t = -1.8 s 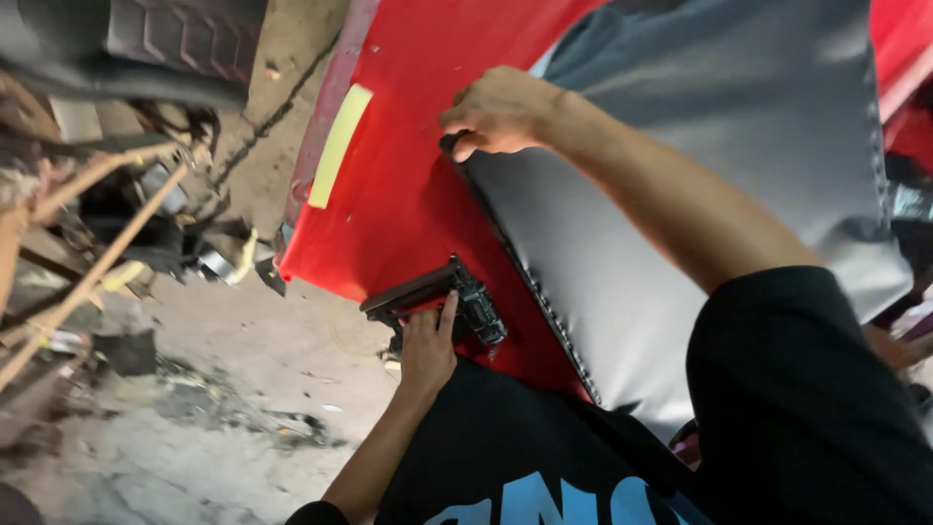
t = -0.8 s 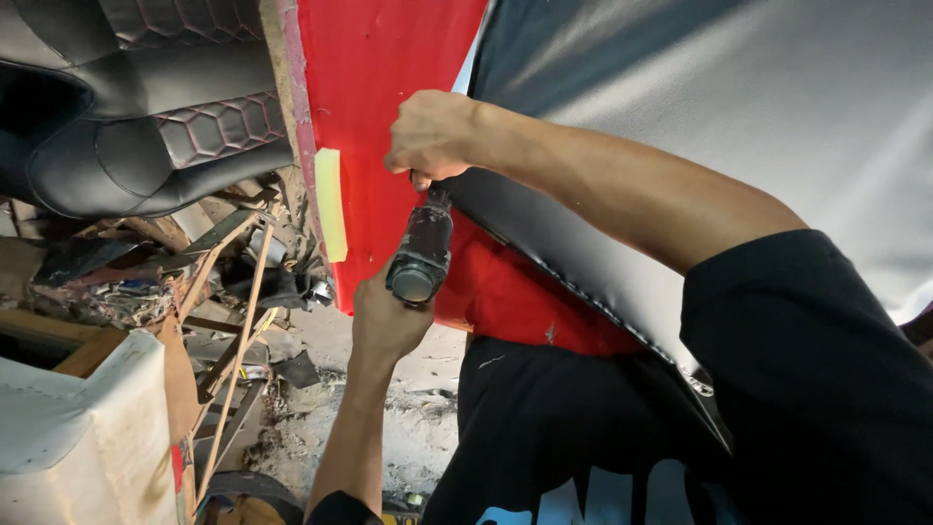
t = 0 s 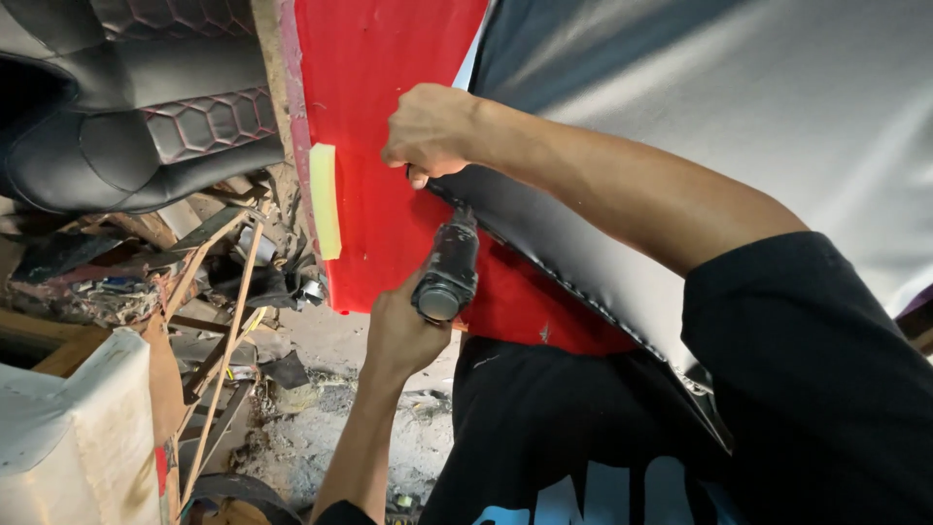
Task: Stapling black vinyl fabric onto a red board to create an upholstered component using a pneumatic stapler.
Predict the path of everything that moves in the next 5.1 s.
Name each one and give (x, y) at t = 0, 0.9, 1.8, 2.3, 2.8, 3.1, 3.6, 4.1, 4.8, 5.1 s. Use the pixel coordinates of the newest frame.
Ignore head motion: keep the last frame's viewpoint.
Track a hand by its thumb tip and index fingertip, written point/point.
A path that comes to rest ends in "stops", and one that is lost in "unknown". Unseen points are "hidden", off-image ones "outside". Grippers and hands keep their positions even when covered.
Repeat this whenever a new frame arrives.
pneumatic stapler: (449, 268) (474, 285) (506, 302) (517, 311) (384, 265) (388, 245) stops
black vinyl-covered panel: (714, 139) (707, 122) (712, 121) (720, 124) (677, 196) (683, 136) (671, 205) (727, 127) (847, 115) (888, 91)
left hand: (436, 313)/(442, 260) (465, 327)/(466, 280) (491, 339)/(492, 303) (504, 350)/(502, 317) (429, 302)/(380, 276) (501, 297)/(470, 274) (585, 336)/(532, 299) (576, 203)/(538, 159) outside outside
right hand: (413, 180)/(422, 164) (412, 183)/(420, 161) (413, 182)/(417, 159) (415, 186)/(414, 158) (793, 192)/(879, 163) (782, 333)/(774, 331) (708, 367)/(697, 351) (718, 379)/(720, 378) (928, 291)/(932, 291) (927, 292)/outside

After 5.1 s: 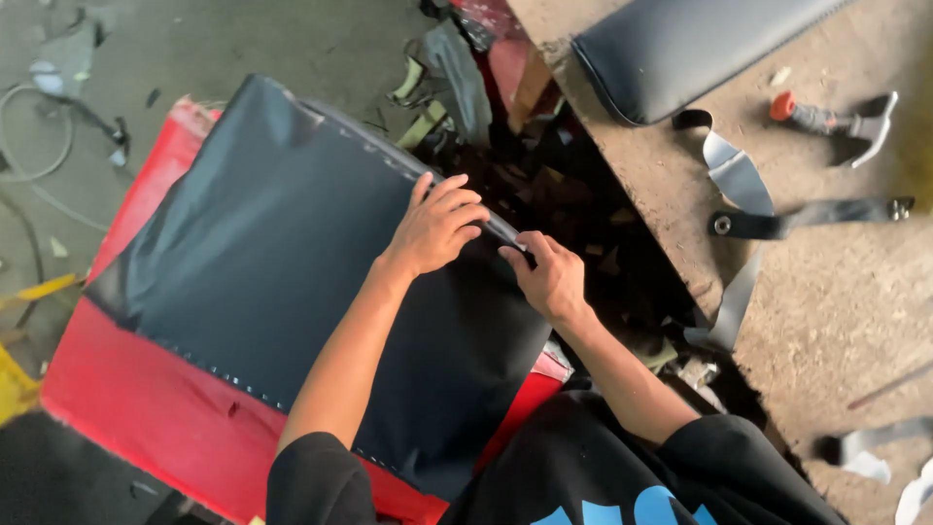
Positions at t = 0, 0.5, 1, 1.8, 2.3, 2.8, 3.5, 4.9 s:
black vinyl-covered panel: (313, 277) (314, 264) (318, 269) (317, 280) (338, 304) (379, 301) (365, 316) (365, 312)
left hand: (480, 232)/(480, 218) (486, 231)/(478, 223) (490, 241)/(481, 221) (473, 252)/(457, 230) (398, 461)/(368, 484) (351, 481)/(322, 501) (386, 463)/(367, 471) (396, 112)/(395, 96)
right hand: (501, 251)/(521, 242) (511, 254)/(527, 260) (511, 256)/(528, 266) (509, 257)/(517, 229) (471, 242)/(487, 209) (520, 327)/(543, 309) (494, 243)/(519, 204) (518, 275)/(528, 251)

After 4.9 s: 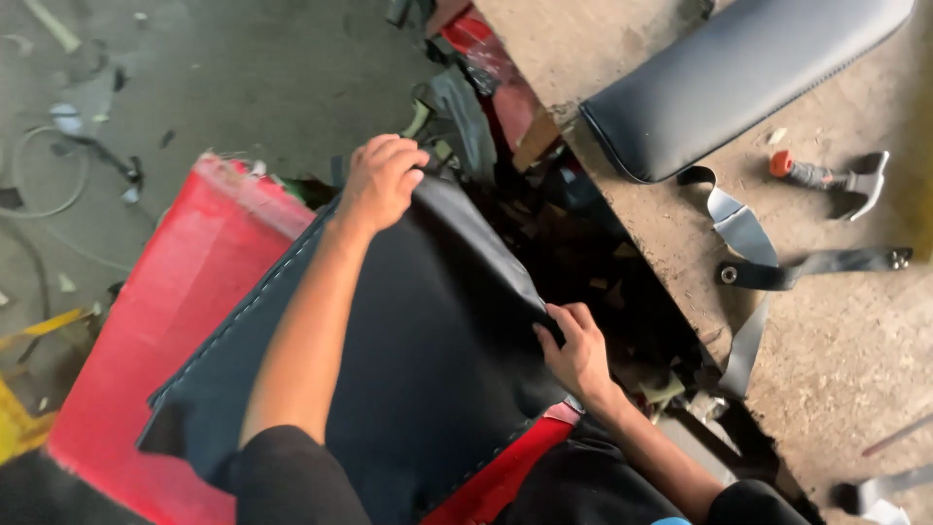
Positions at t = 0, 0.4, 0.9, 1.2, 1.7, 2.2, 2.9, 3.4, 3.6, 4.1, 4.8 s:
black vinyl-covered panel: (386, 365) (368, 340) (362, 332) (366, 331) (361, 343) (358, 346) (325, 355) (336, 385) (327, 389) (307, 400) (300, 384)
left hand: (420, 175)/(419, 161) (409, 164)/(412, 154) (390, 199)/(389, 191) (415, 188)/(401, 186) (433, 202)/(417, 188) (339, 343)/(312, 338) (331, 486)/(312, 495) (443, 481)/(465, 468) (404, 506)/(417, 497) (414, 464)/(429, 467) (414, 470)/(419, 469)
right hand: (537, 327)/(546, 304) (539, 337)/(531, 317) (522, 346)/(542, 361) (533, 324)/(545, 327) (517, 313)/(526, 317) (515, 307)/(533, 311) (485, 425)/(499, 422) (498, 350)/(467, 311) (512, 386)/(473, 354) (415, 461)/(379, 462) (436, 474)/(407, 474)

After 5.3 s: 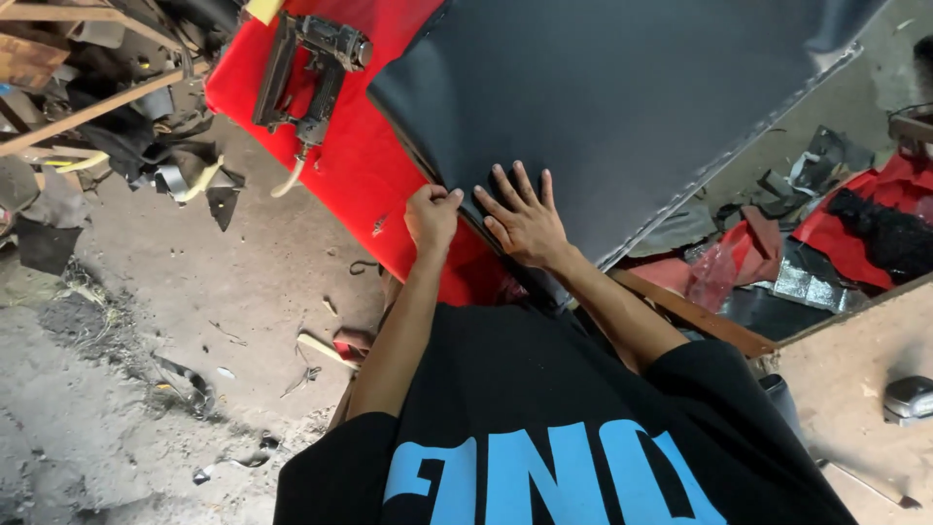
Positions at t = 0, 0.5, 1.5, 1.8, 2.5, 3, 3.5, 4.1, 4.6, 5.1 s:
pneumatic stapler: (311, 73) (311, 73) (314, 61) (303, 83) (415, 227) (417, 234) (435, 252) (448, 271) (454, 278) (434, 280)
black vinyl-covered panel: (605, 102) (607, 97) (562, 119) (559, 117) (545, 141) (544, 142) (540, 148) (549, 154) (541, 157) (540, 158)
left hand: (456, 193)/(446, 191) (459, 187)/(448, 187) (334, 117)/(296, 62) (295, 128)/(273, 80) (411, 262)/(413, 260) (417, 270)/(416, 263) (436, 286)/(431, 274) (448, 306)/(444, 298) (455, 314)/(452, 306) (440, 319)/(438, 309)
right hand: (483, 220)/(474, 189) (482, 219)/(469, 191) (458, 248)/(469, 218) (460, 245)/(471, 215) (464, 260)/(474, 219) (477, 263)/(491, 235) (490, 280)/(510, 251) (544, 272)/(619, 270) (550, 276)/(618, 274) (548, 266)/(627, 271)

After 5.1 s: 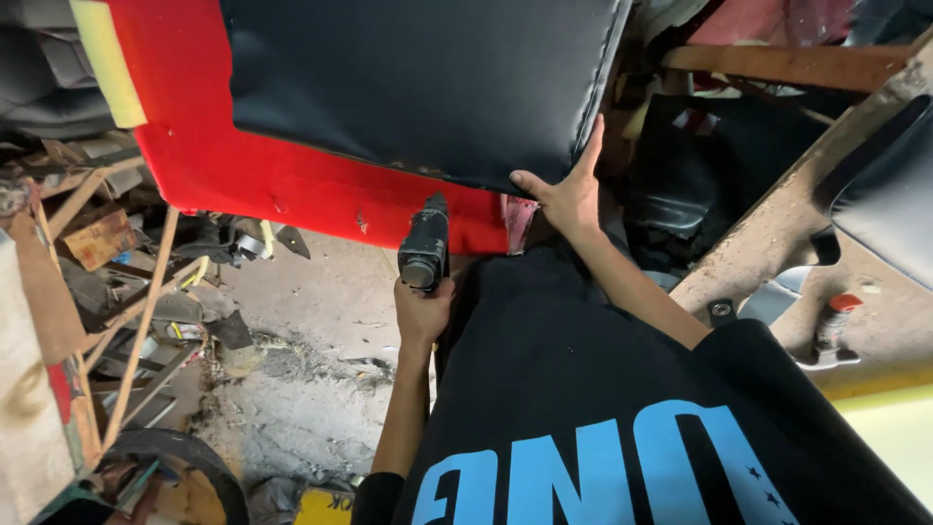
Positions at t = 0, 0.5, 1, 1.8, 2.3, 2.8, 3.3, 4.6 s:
pneumatic stapler: (424, 248) (448, 232) (449, 236) (489, 237) (506, 243) (511, 241) (517, 243) (502, 239)
black vinyl-covered panel: (420, 61) (422, 69) (421, 77) (420, 80) (426, 84) (424, 82) (426, 88) outside
left hand: (447, 283)/(443, 272) (466, 268)/(462, 259) (475, 270)/(470, 262) (502, 274)/(492, 261) (519, 273)/(508, 259) (526, 279)/(519, 263) (530, 281)/(525, 269) (494, 268)/(501, 224)
right hand: (511, 171)/(610, 112) (517, 177)/(612, 112) (533, 197)/(549, 181) (527, 191)/(550, 185) (547, 200)/(557, 192) (549, 199)/(555, 191) (566, 174)/(573, 173) (580, 157)/(571, 156)

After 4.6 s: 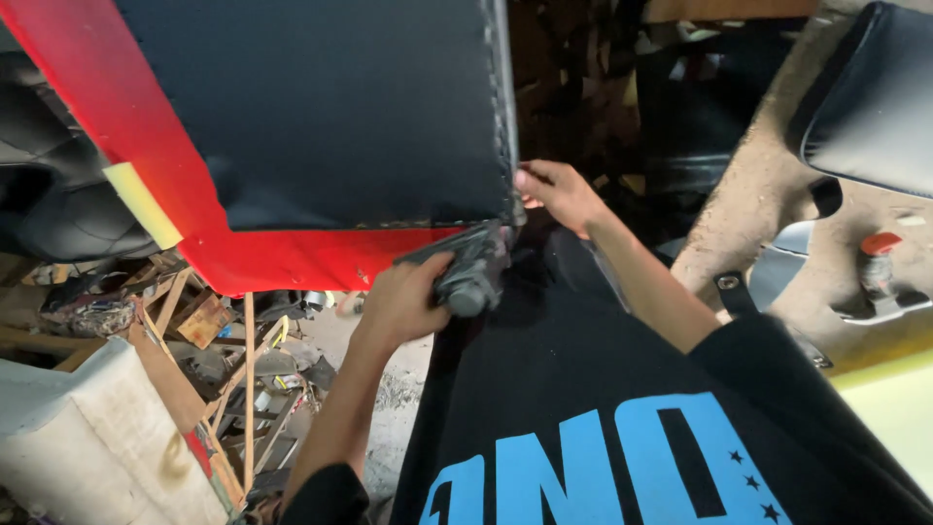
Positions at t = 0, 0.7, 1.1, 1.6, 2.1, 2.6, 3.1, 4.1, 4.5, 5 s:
pneumatic stapler: (469, 268) (187, 232) (186, 243) stops
black vinyl-covered panel: (335, 88) (351, 80) (330, 87) (340, 100) (317, 112) (313, 113) (315, 111) (310, 124) (317, 118) (277, 124)
left hand: (445, 308)/(449, 262) (197, 243)/(164, 236) (264, 223)/(262, 216) (278, 230)/(281, 228) (266, 223)/(263, 208) (263, 199)/(278, 211) (256, 210)/(266, 213) (270, 227)/(271, 225) (284, 227)/(286, 225) (281, 240)/(270, 224)
right hand: (509, 179)/(510, 174) (450, 216)/(480, 218) (417, 196)/(427, 200) (328, 234)/(337, 238) (301, 233)/(309, 235) (290, 231)/(298, 236) (291, 237)/(309, 230) (293, 240)/(303, 245) (293, 242)/(304, 247) (270, 246)/(251, 216)

